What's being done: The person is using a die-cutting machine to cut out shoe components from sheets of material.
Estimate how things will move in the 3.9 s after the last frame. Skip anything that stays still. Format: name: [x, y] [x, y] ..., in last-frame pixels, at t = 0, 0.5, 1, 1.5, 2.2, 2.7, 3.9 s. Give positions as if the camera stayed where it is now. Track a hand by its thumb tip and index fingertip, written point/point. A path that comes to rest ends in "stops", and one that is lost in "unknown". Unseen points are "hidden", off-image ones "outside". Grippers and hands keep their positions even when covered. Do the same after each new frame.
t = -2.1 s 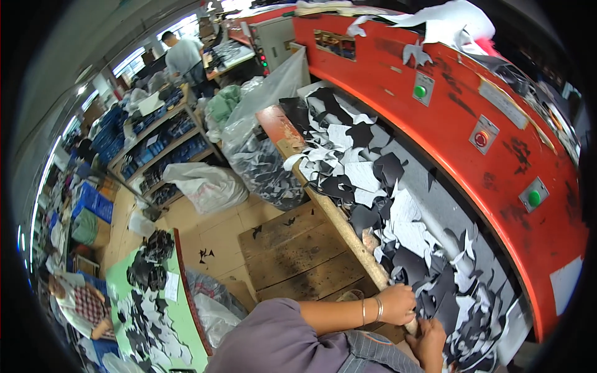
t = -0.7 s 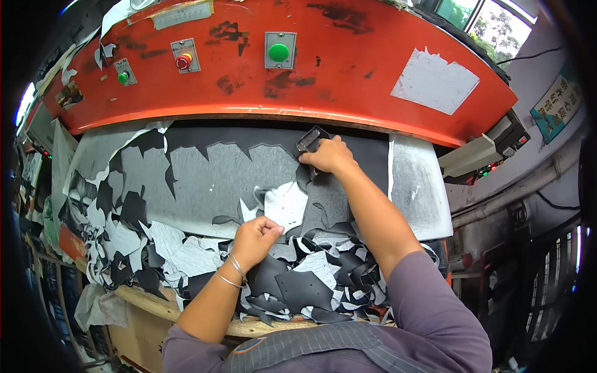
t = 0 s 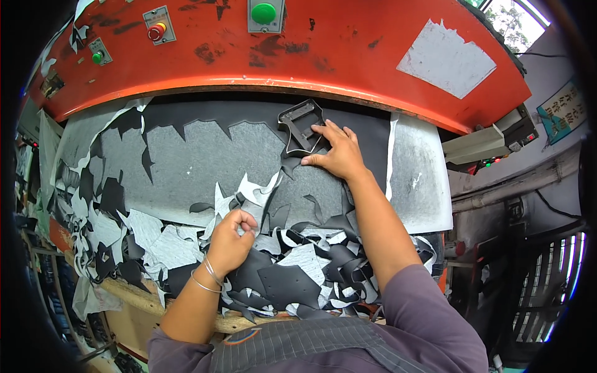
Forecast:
metal cutting die: [302, 128] [304, 128] [308, 143] hidden hidden hidden [357, 158]
white-backed cut shoe piece: [257, 207] [259, 266] [259, 266] [259, 266] hidden hidden hidden
left hand: [250, 234]/[253, 226] [240, 279]/[243, 268] [186, 258]/[181, 237] [67, 131]/[53, 121] [286, 326]/[279, 324] [293, 353]/[290, 347] [280, 213]/[273, 200]
right hand: [303, 166]/[316, 130] [309, 165]/[320, 130] [313, 166]/[336, 124] [239, 86]/[275, 61] [308, 328]/[306, 312] [334, 178]/[363, 151] [353, 182]/[362, 159]

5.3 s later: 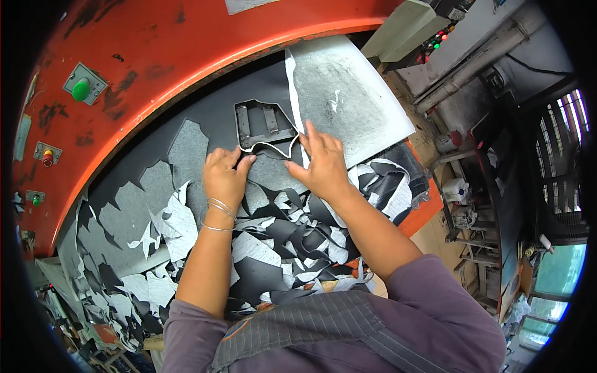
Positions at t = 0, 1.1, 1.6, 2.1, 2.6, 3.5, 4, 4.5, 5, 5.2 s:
metal cutting die: [266, 129] hidden hidden hidden [273, 129] [270, 127] [268, 122] [272, 122] [270, 119] [245, 125]
black and white cut shoe piece: [179, 222] [179, 222] [179, 222] [212, 212] [177, 217] hidden hidden hidden hidden hidden
left hand: [252, 158]/[241, 149] [211, 298]/[200, 281] [203, 296]/[188, 284] [217, 241]/[218, 244] [195, 307]/[172, 304] [187, 309]/[160, 303] [248, 188]/[230, 160] [257, 168]/[236, 132] [243, 169]/[221, 146] [217, 164]/[206, 153]
right hand: [290, 165]/[310, 122] [225, 307]/[227, 291] [254, 322]/[254, 313] [203, 235]/[187, 214] [174, 243]/[162, 218] [269, 104]/[273, 103] [283, 153]/[298, 102] [293, 160]/[301, 104] [294, 159]/[287, 119] [281, 154]/[274, 124]

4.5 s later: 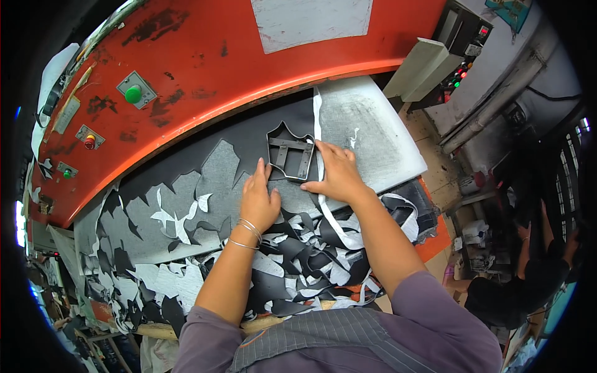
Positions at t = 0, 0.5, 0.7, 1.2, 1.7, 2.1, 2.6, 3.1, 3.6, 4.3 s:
metal cutting die: [290, 154] [288, 152] [267, 154] [255, 159] [254, 158] [239, 182] [243, 172] [245, 163] [248, 155] [342, 212]
left hand: [273, 191]/[259, 158] [260, 190]/[244, 168] [239, 182]/[231, 171] [242, 178]/[238, 163] [245, 177]/[241, 160] [124, 200]/[115, 190] [101, 256]/[95, 245] [239, 322]/[235, 320] [227, 285]/[230, 281] [317, 238]/[304, 229]
right hand: [305, 189]/[318, 140] [306, 188]/[304, 153] [296, 182]/[292, 156] [286, 184]/[289, 162] [287, 184]/[290, 160] [227, 222]/[232, 189] [159, 254]/[166, 236] [272, 324]/[266, 313] [236, 179]/[258, 140] [344, 234]/[336, 201]

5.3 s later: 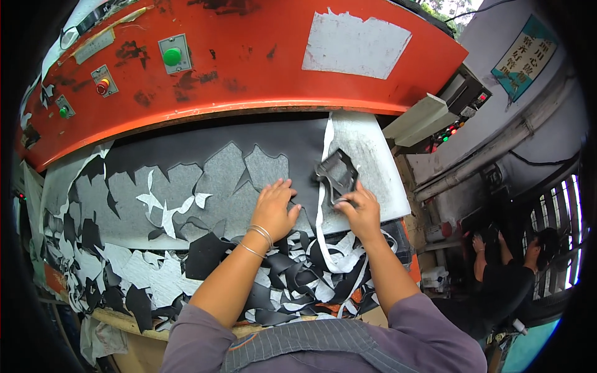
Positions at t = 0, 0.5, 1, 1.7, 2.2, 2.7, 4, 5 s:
metal cutting die: [337, 175] [293, 138] [301, 149] [303, 145] [301, 146] [306, 145] hidden [301, 142]
left hand: [298, 209]/[293, 194] [300, 209]/[297, 195] [295, 205]/[292, 189] [273, 155]/[278, 131] [272, 155]/[273, 131] [276, 155]/[277, 131] [163, 316]/[164, 314] [213, 258]/[188, 235]
right hand: [339, 207]/[343, 202] [303, 162]/[308, 153] [301, 180]/[312, 170] [306, 180]/[325, 140] [307, 178]/[329, 144] [311, 179]/[333, 146] [247, 342]/[250, 323] [290, 162]/[310, 144]

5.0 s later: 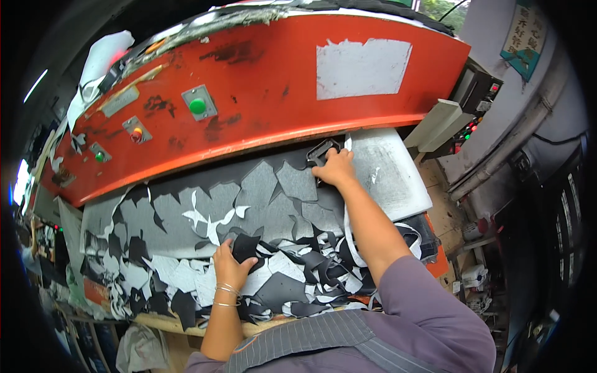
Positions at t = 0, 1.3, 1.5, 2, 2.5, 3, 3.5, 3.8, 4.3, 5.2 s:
stack of cut shoe pieces: hidden [201, 315] [208, 310] [172, 299] [218, 296] [188, 276] [179, 274] [148, 275] [124, 260] [132, 251]
stack of cut shoe pieces: hidden [285, 300] [292, 293] [296, 271] [295, 277] [271, 293] [271, 291] [274, 292] [279, 285] [151, 239]
left hand: [253, 260]/[230, 241] [203, 315]/[189, 309] [208, 314]/[191, 307] [168, 306]/[168, 293] [215, 303]/[208, 294] [194, 279]/[182, 276] [182, 285]/[162, 267] [147, 282]/[143, 279] [120, 261]/[118, 261] [128, 251]/[129, 251]
right hand: [315, 173]/[331, 155] [294, 308]/[286, 279] [296, 307]/[292, 274] [291, 278]/[298, 268] [292, 284]/[304, 254] [267, 286]/[275, 273] [270, 292]/[278, 275] [273, 290]/[279, 272] [282, 282]/[287, 268] [144, 232]/[153, 227]

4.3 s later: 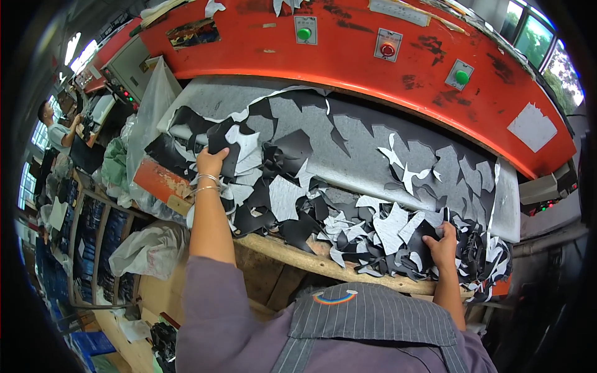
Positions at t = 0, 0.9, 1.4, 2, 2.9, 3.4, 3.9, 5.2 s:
stack of cut shoe pieces: [231, 149] [250, 144] [236, 129] [237, 163] [302, 220] [285, 197] [303, 242] [375, 306]
stack of cut shoe pieces: [423, 242] [306, 143] [305, 149] [395, 207] [421, 247] [417, 255] [360, 189] [403, 223]
left hand: [228, 149]/[219, 148] [249, 142]/[242, 143] [235, 135]/[229, 127] [234, 164]/[229, 152] [296, 231]/[293, 213] [284, 216]/[274, 201] [277, 247]/[282, 242] [363, 310]/[365, 305]
right hand: [426, 240]/[440, 229] [306, 131]/[313, 132] [310, 138]/[318, 128] [409, 193]/[404, 190] [430, 243]/[442, 232] [430, 258]/[440, 241] [374, 184]/[370, 170] [415, 220]/[420, 206]

